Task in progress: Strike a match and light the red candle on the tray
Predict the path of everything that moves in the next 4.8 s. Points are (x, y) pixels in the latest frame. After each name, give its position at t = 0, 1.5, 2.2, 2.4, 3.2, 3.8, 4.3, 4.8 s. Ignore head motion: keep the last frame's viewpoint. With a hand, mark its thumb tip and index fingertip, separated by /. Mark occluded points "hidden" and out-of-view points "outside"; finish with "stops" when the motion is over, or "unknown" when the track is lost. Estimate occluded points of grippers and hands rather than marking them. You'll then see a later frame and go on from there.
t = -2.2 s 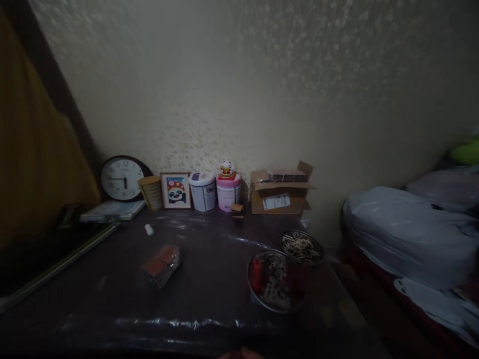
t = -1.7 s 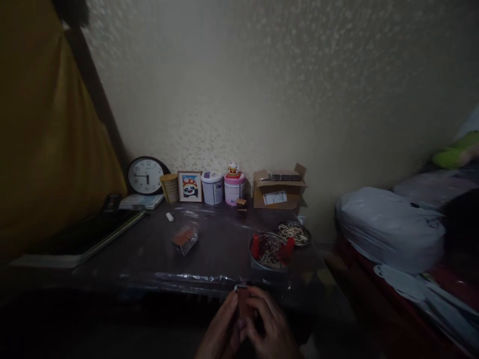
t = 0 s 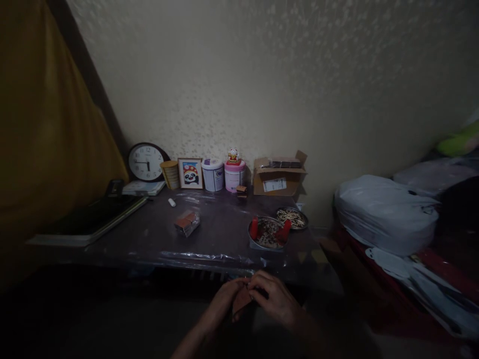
small brown matchbox: (241, 298) (245, 303) (246, 305) (246, 302) (235, 286) (234, 281) stops
left hand: (244, 282)/(253, 283) (249, 294)/(253, 279) (252, 299)/(256, 285) (251, 296)/(256, 283) (237, 272)/(241, 275) (233, 267)/(238, 267) (233, 260)/(236, 273) (239, 263)/(242, 272)
right hand: (252, 290)/(248, 293) (254, 294)/(250, 295) (255, 296)/(254, 298) (256, 295)/(255, 297) (256, 281)/(257, 284) (248, 276)/(248, 269) (246, 277)/(244, 277) (244, 278)/(245, 280)

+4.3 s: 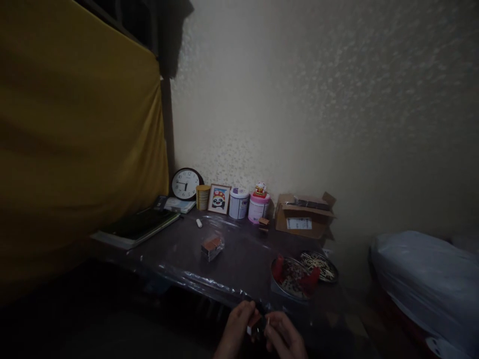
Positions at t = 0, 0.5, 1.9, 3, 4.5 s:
small brown matchbox: (256, 325) (257, 328) (262, 305) (261, 329) (243, 355)
wooden matchstick: (267, 323) hidden hidden (301, 312) (313, 287)
left hand: (254, 300)/(255, 318) (260, 305)/(262, 318) (262, 304)/(264, 301) (258, 327)/(260, 322) (241, 354)/(247, 352)
right hand: (268, 324)/(264, 325) (265, 326)/(264, 330) (288, 311)/(283, 309) (311, 323)/(306, 322) (324, 295)/(320, 296)

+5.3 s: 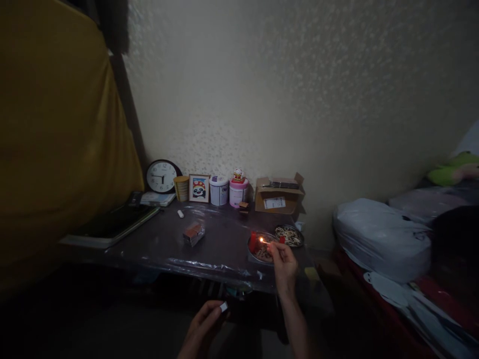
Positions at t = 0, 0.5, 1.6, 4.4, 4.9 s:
wooden matchstick: (266, 242) (262, 235) (258, 233) (302, 245) hidden
right hand: (272, 246)/(272, 246) (267, 237)/(267, 238) (263, 235)/(263, 235) (305, 244)/(306, 246) (306, 234)/(305, 234)

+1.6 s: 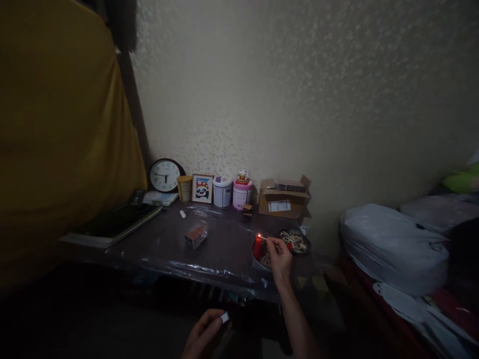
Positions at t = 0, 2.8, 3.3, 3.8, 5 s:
small brown matchbox: (223, 321) hidden hidden (240, 319) (243, 309)
wooden matchstick: (263, 238) (310, 253) hidden hidden hidden
right hand: (269, 240)/(268, 241) (313, 251)/(313, 254) (314, 241)/(312, 241) (238, 318)/(238, 309) (247, 315)/(245, 299)

